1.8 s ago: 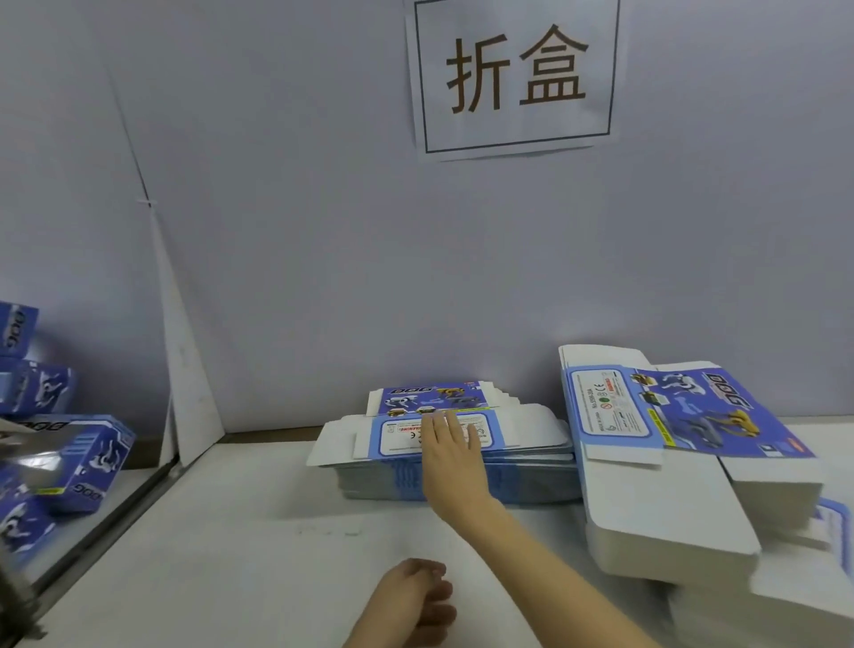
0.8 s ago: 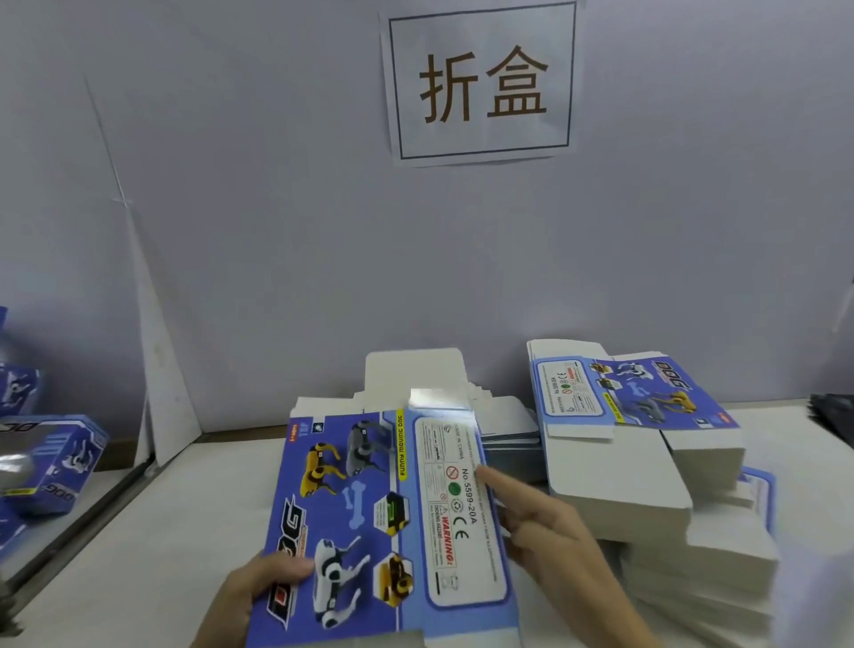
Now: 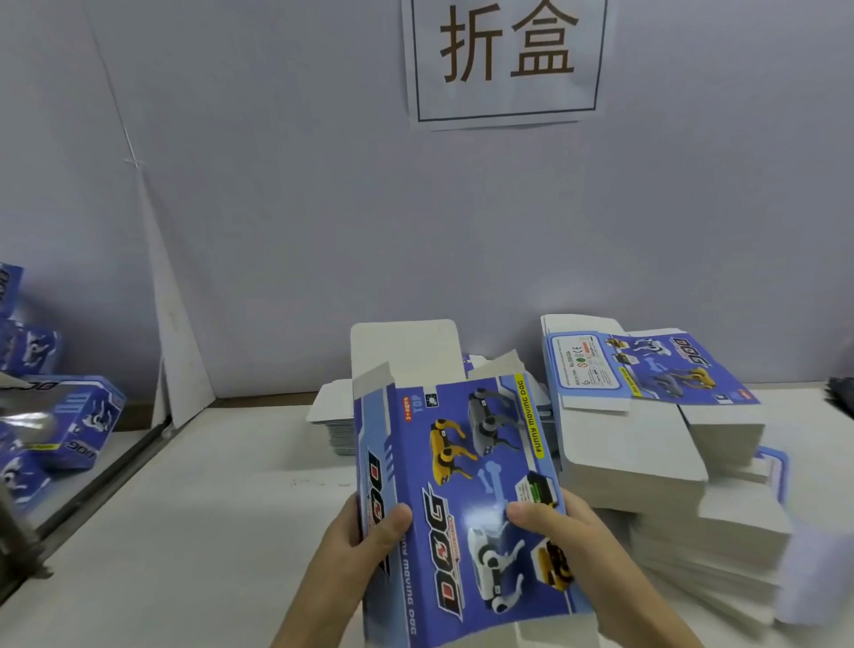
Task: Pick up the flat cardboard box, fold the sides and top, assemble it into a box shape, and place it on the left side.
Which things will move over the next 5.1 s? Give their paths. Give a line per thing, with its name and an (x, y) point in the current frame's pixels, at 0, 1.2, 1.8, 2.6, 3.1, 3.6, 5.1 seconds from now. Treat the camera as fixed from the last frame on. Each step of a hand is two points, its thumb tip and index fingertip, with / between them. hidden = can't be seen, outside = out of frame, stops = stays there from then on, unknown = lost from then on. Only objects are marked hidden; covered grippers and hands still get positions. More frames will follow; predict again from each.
blue robot dog cardboard box: (464, 508) (465, 459) (461, 478) (474, 482) (477, 480) (478, 481) (438, 426)
left hand: (413, 536)/(406, 484) (417, 461)/(386, 365) (418, 419)/(373, 317) (431, 420)/(409, 333) (431, 421)/(413, 344) (436, 425)/(419, 357) (492, 454)/(451, 342)
right hand: (488, 518)/(491, 521) (518, 460)/(534, 353) (497, 418)/(529, 300) (517, 419)/(513, 343) (518, 416)/(508, 338) (516, 417)/(508, 371) (475, 439)/(493, 331)

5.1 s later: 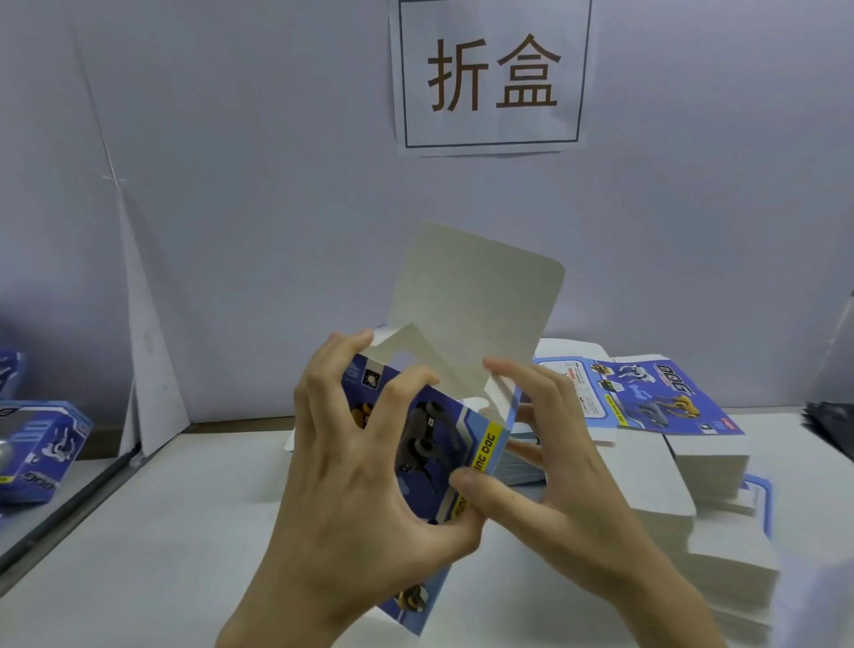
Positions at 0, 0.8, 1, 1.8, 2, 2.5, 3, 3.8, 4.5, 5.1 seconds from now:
blue robot dog cardboard box: (420, 468) (423, 490) (427, 491) (439, 503) (443, 503) (445, 492) (444, 489) (444, 499) (425, 502) (462, 513)
left hand: (477, 497)/(435, 377) (499, 586)/(496, 428) (499, 581)/(495, 430) (512, 537)/(509, 455) (526, 594)/(519, 467) (522, 589)/(512, 453) (525, 570)/(494, 429) (541, 571)/(510, 432) (531, 537)/(482, 343) (431, 450)/(409, 352)
right hand: (459, 483)/(478, 367) (575, 380)/(580, 349) (576, 364)/(563, 364) (556, 390)/(538, 365) (579, 390)/(552, 366) (564, 393)/(537, 350) (541, 448)/(522, 392) (533, 418)/(501, 377) (485, 489)/(473, 379) (538, 417)/(523, 382)

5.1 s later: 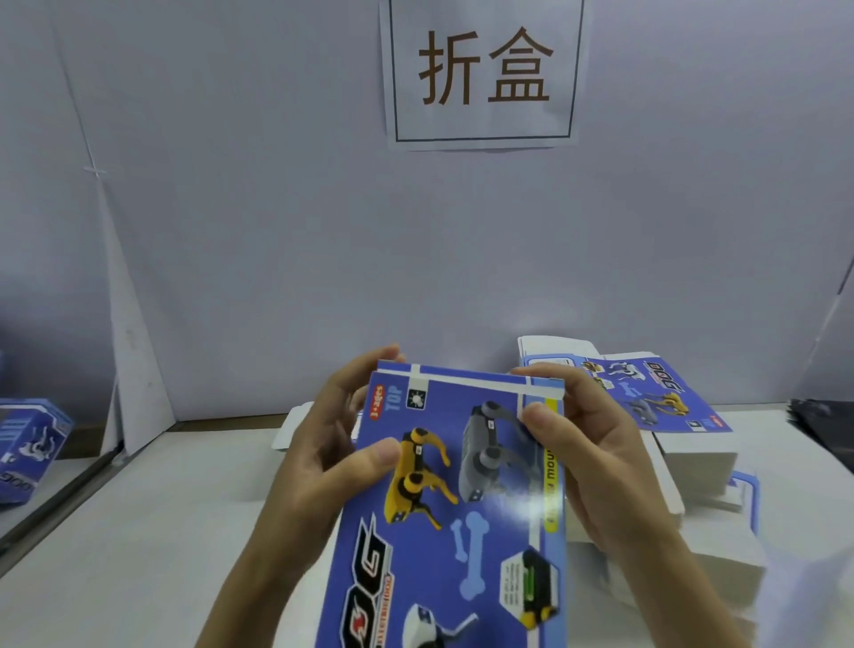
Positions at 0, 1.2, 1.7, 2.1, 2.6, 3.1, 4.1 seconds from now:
blue robot dog cardboard box: (447, 514) hidden (451, 524) (438, 429) (445, 534) (453, 540) (428, 500)

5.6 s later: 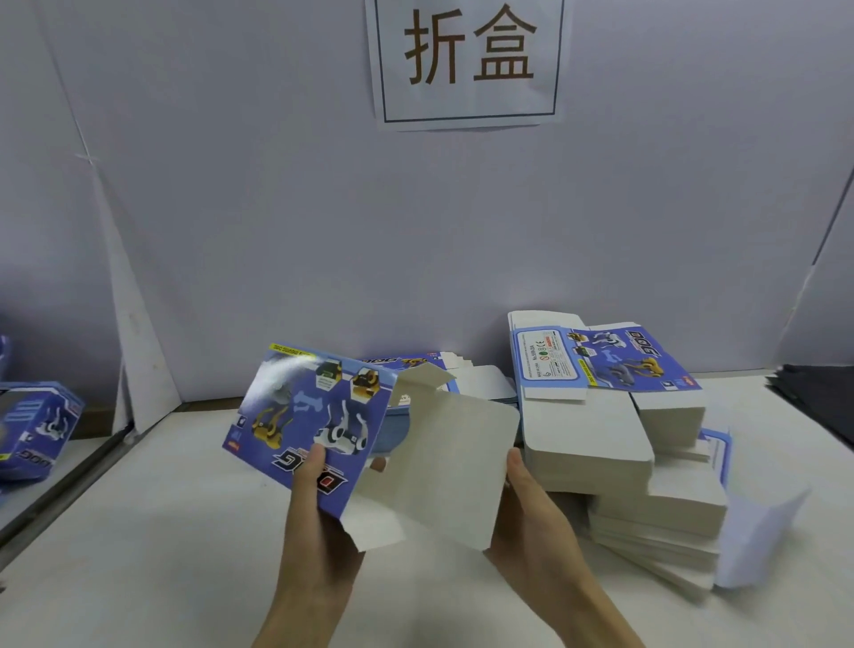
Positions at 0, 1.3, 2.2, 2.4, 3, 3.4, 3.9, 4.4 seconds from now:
blue robot dog cardboard box: (350, 434) (366, 446) (404, 516) (481, 550) (477, 550) (471, 551) (451, 524) (346, 474)
left hand: (322, 445)/(340, 424) (357, 464)/(344, 434) (425, 379)/(433, 378) (406, 382)/(418, 355) (412, 385)/(418, 355) (404, 384)/(418, 372) (416, 502)/(429, 405) (302, 512)/(306, 471)
right hand: (504, 447)/(459, 434) (515, 451)/(494, 480) (507, 380)/(492, 372) (485, 378)/(486, 354) (492, 387)/(474, 367) (478, 384)/(466, 373) (529, 362)/(524, 343) (445, 423)/(446, 399)

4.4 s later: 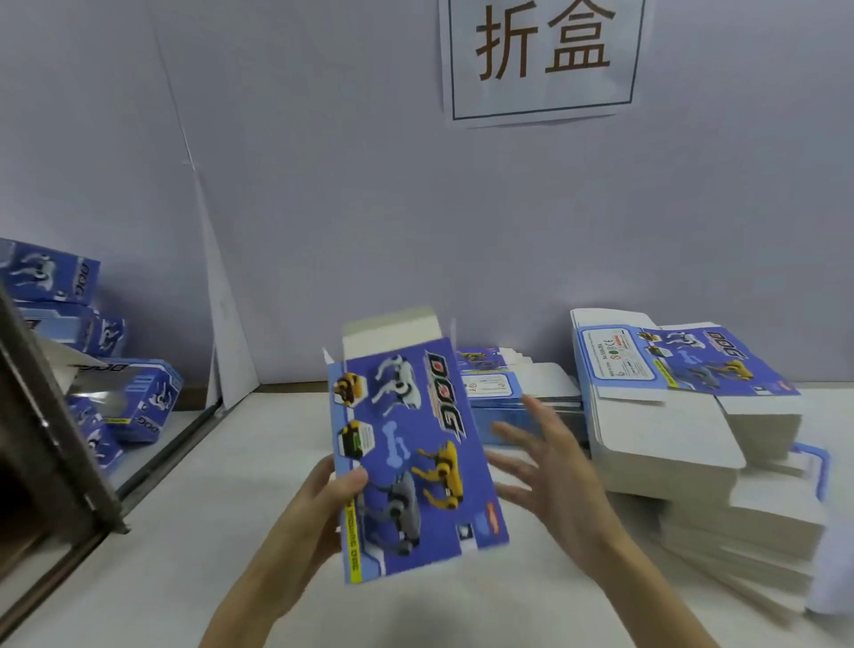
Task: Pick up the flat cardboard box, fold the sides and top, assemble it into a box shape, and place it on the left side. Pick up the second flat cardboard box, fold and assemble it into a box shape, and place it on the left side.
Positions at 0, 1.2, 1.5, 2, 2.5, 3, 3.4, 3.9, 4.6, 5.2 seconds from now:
blue robot dog cardboard box: (414, 457) (225, 419) stops
blue robot dog cardboard box: (671, 361) (671, 361) (671, 361) (676, 362) (626, 358) (490, 347) (483, 389) (469, 419) (455, 396) (446, 454)
left hand: (383, 486)/(379, 451) (473, 461)/(479, 441) (568, 452)/(560, 389) (601, 480)/(618, 451) (555, 426)/(554, 404) (436, 367)/(440, 380) (417, 360)/(422, 361) (470, 443)/(395, 394) (409, 456)/(397, 391) (405, 425)/(421, 421)
right hand: (516, 414)/(514, 391) (493, 499)/(477, 489) (579, 470)/(557, 438) (657, 454)/(636, 423) (643, 430)/(650, 414) (593, 373)/(636, 313) (563, 401)/(574, 371) (526, 438)/(535, 404) (519, 452)/(525, 409) (498, 466)/(513, 425)

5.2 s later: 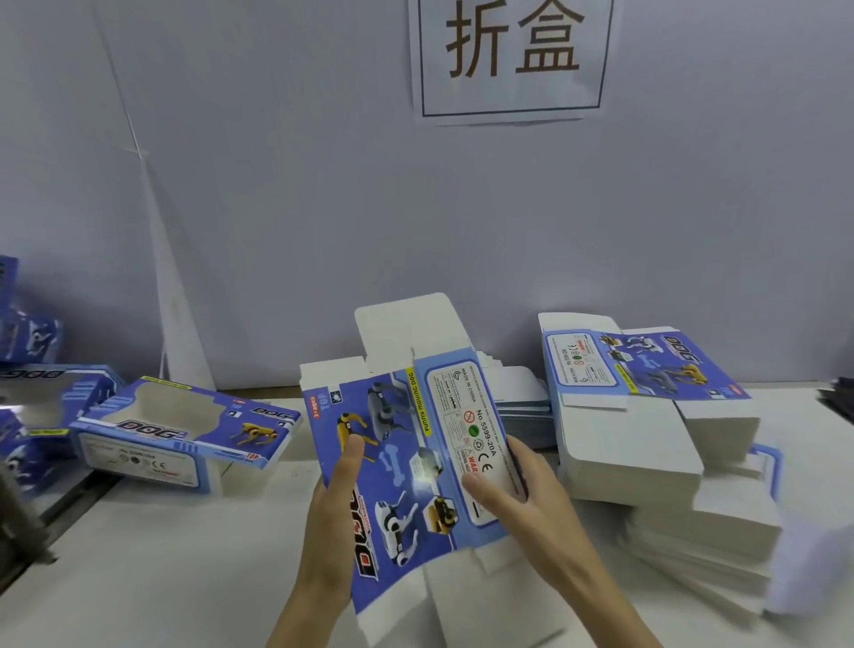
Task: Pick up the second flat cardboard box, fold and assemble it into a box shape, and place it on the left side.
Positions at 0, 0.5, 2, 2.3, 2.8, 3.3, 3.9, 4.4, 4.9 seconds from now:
blue robot dog cardboard box: (411, 468) (413, 475) (430, 522) (440, 513) (437, 511) (474, 579) (465, 578) (466, 574) (431, 441)
left hand: (367, 438)/(386, 432) (396, 479)/(390, 474) unknown
right hand: (465, 479)/(482, 434) (444, 463)/(473, 398) (387, 421)/(403, 432) (398, 412)/(417, 412) (440, 504)/(453, 537) (483, 569)/(512, 560) (487, 542)/(505, 492) (498, 528)/(545, 516) (456, 428)/(498, 328)

